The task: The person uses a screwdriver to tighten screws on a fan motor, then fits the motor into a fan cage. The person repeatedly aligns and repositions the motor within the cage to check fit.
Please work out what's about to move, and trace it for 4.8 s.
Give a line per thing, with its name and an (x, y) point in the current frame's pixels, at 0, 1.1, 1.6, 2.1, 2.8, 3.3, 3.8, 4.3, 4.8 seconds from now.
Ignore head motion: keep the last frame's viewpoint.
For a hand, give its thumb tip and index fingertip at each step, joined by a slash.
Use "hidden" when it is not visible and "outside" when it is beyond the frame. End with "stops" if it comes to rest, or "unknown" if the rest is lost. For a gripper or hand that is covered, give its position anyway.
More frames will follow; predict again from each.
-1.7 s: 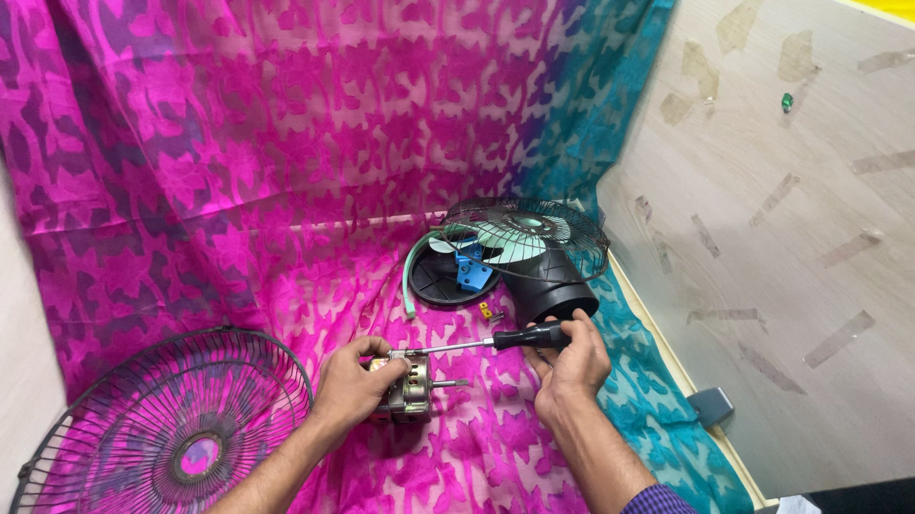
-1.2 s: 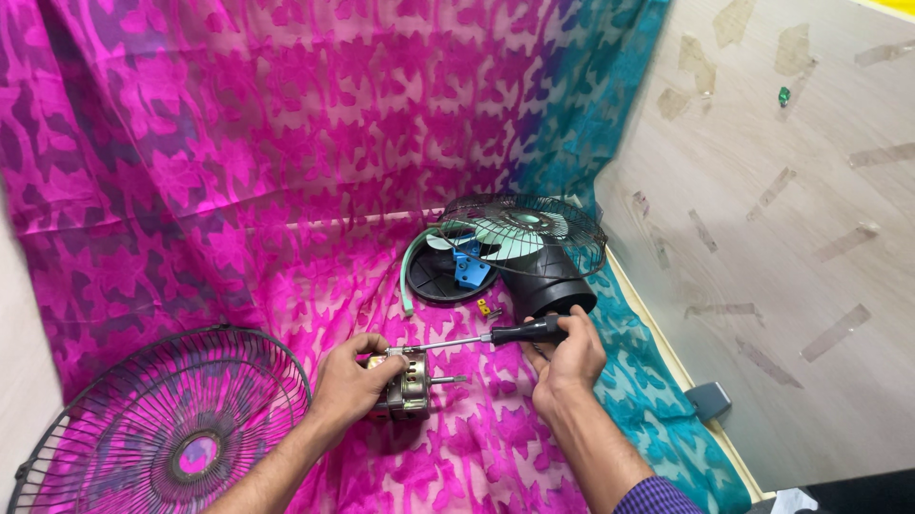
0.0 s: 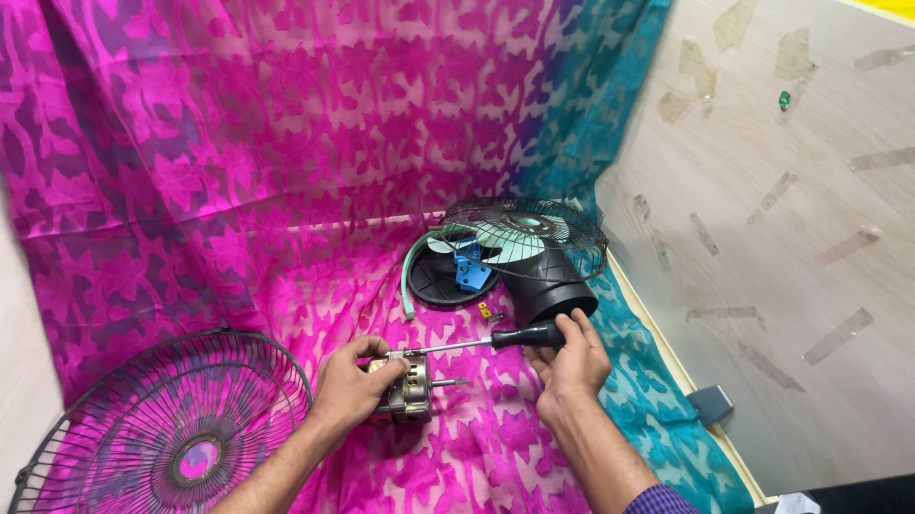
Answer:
right hand: (563, 319)/(571, 308) (560, 321)/(560, 321) (569, 319)/(563, 320) (572, 322)/(565, 322) (564, 320)/(560, 316) (550, 335)/(573, 315) (548, 325)/(570, 313) (567, 325)/(567, 315) (568, 322)/(569, 308)

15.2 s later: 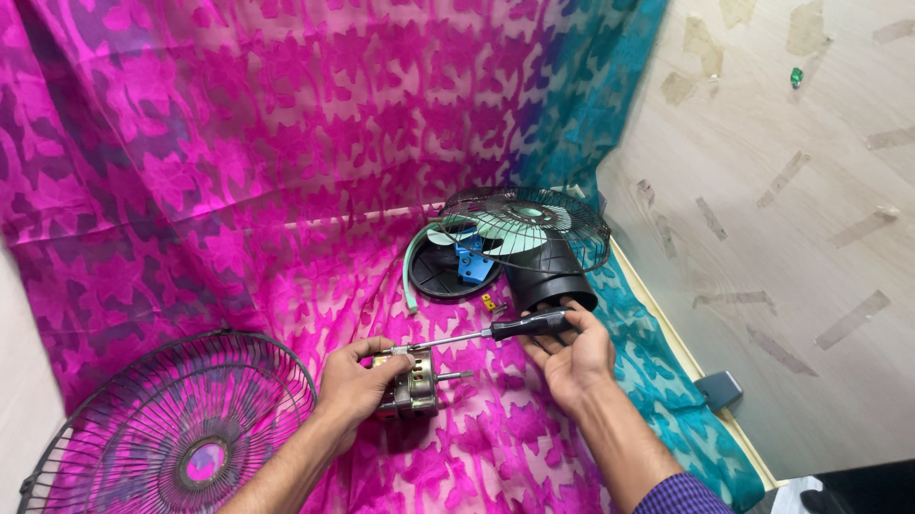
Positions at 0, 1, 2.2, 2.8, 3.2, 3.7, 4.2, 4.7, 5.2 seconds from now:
black-handled screwdriver: (495, 330) (494, 329) (494, 335) (497, 338) (495, 331) (498, 333) (501, 347) (575, 346) (506, 352)
left hand: (408, 358)/(401, 351) (408, 359)/(405, 355) (408, 361)/(404, 354) (409, 361)/(402, 352) (408, 362)/(403, 354) (411, 361)/(399, 349) (411, 361)/(403, 351) (413, 364)/(398, 338) (415, 356)/(403, 333)
right hand: (570, 312)/(562, 301) (566, 303)/(551, 304) (567, 315)/(562, 300) (561, 306)/(550, 323) (569, 303)/(555, 305) (561, 308)/(559, 302) (561, 322)/(557, 339) (648, 345)/(634, 350) (556, 387)/(552, 371)

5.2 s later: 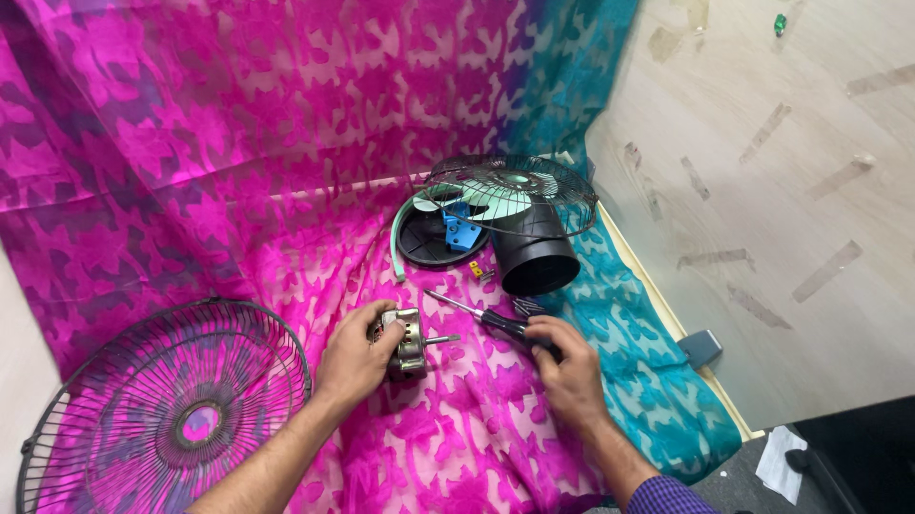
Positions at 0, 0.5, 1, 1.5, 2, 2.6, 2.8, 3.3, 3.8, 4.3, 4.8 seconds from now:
metal fan motor: (402, 344) (400, 344) (391, 329) (405, 344) (424, 320) (417, 314) (418, 311) (421, 311) (383, 309) (358, 312) (352, 308)
left hand: (397, 323)/(385, 302) (417, 380)/(381, 308) (393, 378)/(369, 299) (350, 334)/(375, 328) (384, 333)/(394, 333) (368, 316)/(387, 347) (364, 322)/(386, 340) (365, 311)/(387, 341) (347, 297)/(369, 287) (358, 306)/(347, 296) (362, 311)/(343, 278)
right hand: (536, 351)/(532, 335) (510, 359)/(501, 338) (398, 390)/(420, 284) (405, 389)/(411, 317) (437, 333)/(402, 333) (429, 333)/(394, 329) (429, 329)/(400, 325) (426, 326)/(398, 322) (394, 333)/(406, 285) (408, 329)/(414, 307) (404, 322)/(421, 307)

